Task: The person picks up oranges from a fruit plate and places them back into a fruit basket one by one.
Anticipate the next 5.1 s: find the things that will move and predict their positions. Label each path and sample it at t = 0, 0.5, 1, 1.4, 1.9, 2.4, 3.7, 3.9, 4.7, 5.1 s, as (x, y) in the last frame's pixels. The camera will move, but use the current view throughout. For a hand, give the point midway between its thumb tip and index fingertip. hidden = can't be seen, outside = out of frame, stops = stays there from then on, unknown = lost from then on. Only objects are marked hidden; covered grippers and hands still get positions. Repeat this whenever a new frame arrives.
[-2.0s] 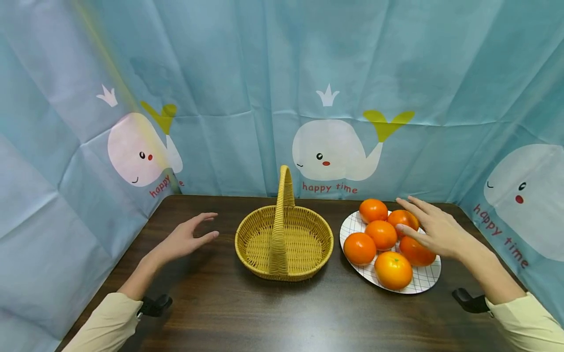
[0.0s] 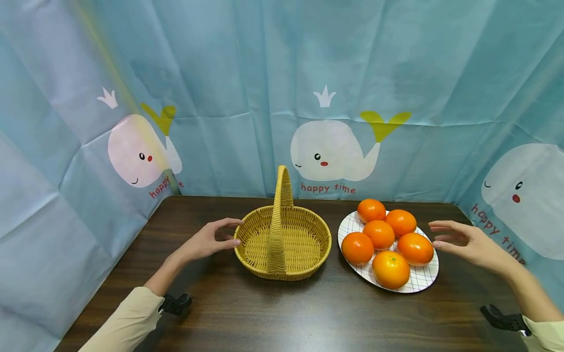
orange: (415, 249) (415, 249) (414, 248) (415, 249) (426, 243) (431, 232) (392, 216) (385, 216) (357, 214) (345, 216)
right hand: (431, 237) (425, 245) (418, 249) (418, 249) (430, 243) (436, 234) (399, 218) (391, 217) (362, 215) (349, 215)

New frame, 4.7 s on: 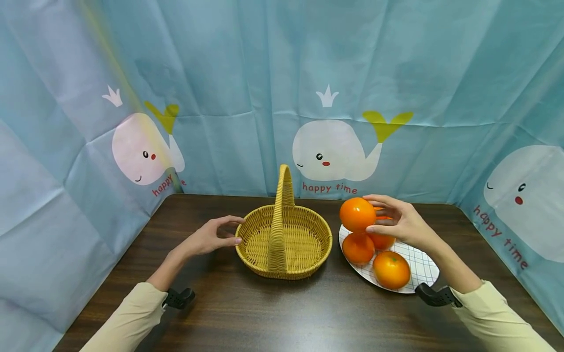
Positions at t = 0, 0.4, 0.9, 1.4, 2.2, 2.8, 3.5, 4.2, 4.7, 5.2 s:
orange: (358, 214) (346, 216) (330, 219) (318, 227) (309, 238) (256, 240) stops
right hand: (363, 215) (350, 214) (333, 219) (319, 226) (307, 239) (320, 233) (374, 223) (402, 240) (404, 253) (398, 261)

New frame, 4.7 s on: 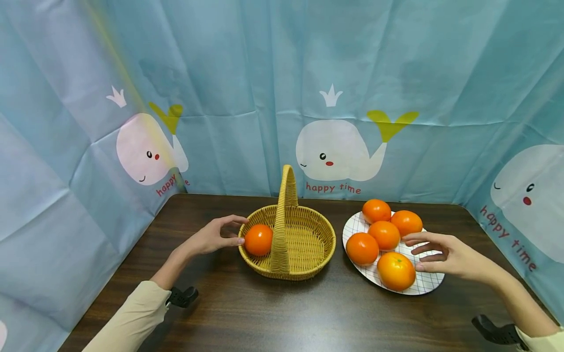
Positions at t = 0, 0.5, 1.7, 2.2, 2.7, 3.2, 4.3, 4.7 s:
large yellowish orange: (397, 271) (398, 271) (408, 256) (398, 234) (367, 221) (344, 225) (318, 236) (310, 248)
right hand: (409, 254) (403, 262) (410, 253) (402, 232) (370, 218) (345, 222) (316, 235) (317, 235)

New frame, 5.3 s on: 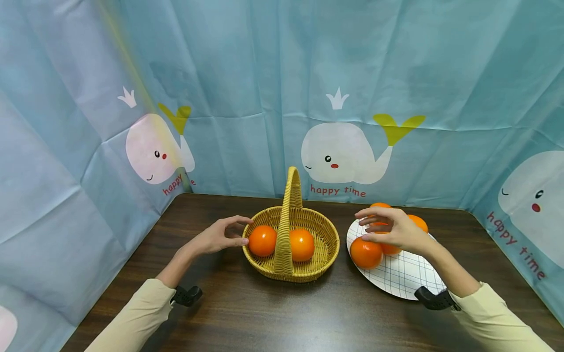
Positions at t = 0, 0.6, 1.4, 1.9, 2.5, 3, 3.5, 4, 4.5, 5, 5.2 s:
orange: (415, 225) (415, 225) (415, 225) (415, 225) (412, 229) (417, 224) (422, 211) (408, 205) (383, 204) (355, 204) (344, 206)
right hand: (357, 229) (388, 225) (417, 219) (415, 221) (412, 225) (418, 219) (425, 208) (410, 202) (385, 200) (355, 201) (344, 203)

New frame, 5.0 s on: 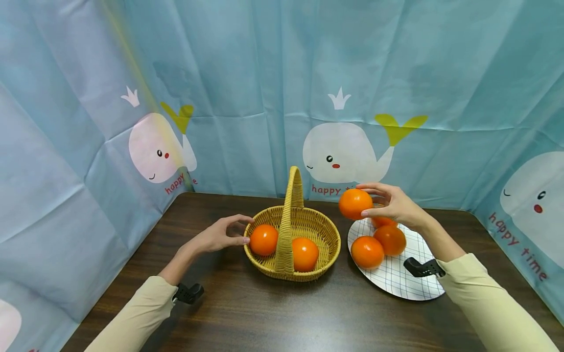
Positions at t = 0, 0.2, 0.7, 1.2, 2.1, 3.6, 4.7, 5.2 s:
orange: (356, 203) (345, 205) (326, 213) (320, 220) (294, 227) stops
orange: (383, 221) (383, 221) (383, 221) (383, 221) (383, 221) (384, 217) (385, 202) (364, 201)
right hand: (356, 201) (345, 203) (324, 210) (318, 217) (373, 199) (382, 210) (382, 198) (362, 198)

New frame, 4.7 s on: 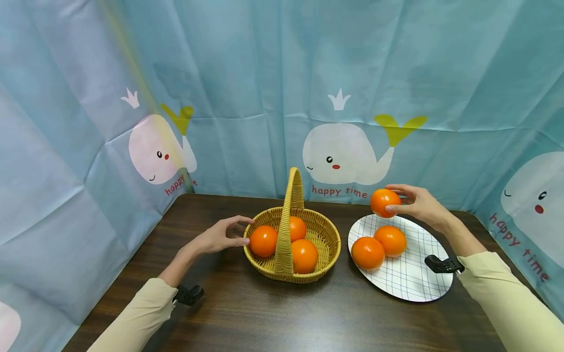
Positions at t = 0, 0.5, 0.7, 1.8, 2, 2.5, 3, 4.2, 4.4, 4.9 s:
orange: (385, 202) (364, 202) (354, 203) (323, 223) (320, 231) (318, 242) stops
right hand: (383, 198) (362, 198) (351, 200) (318, 221) (320, 221) (348, 216) (381, 215) (386, 229) (385, 233) (388, 234)

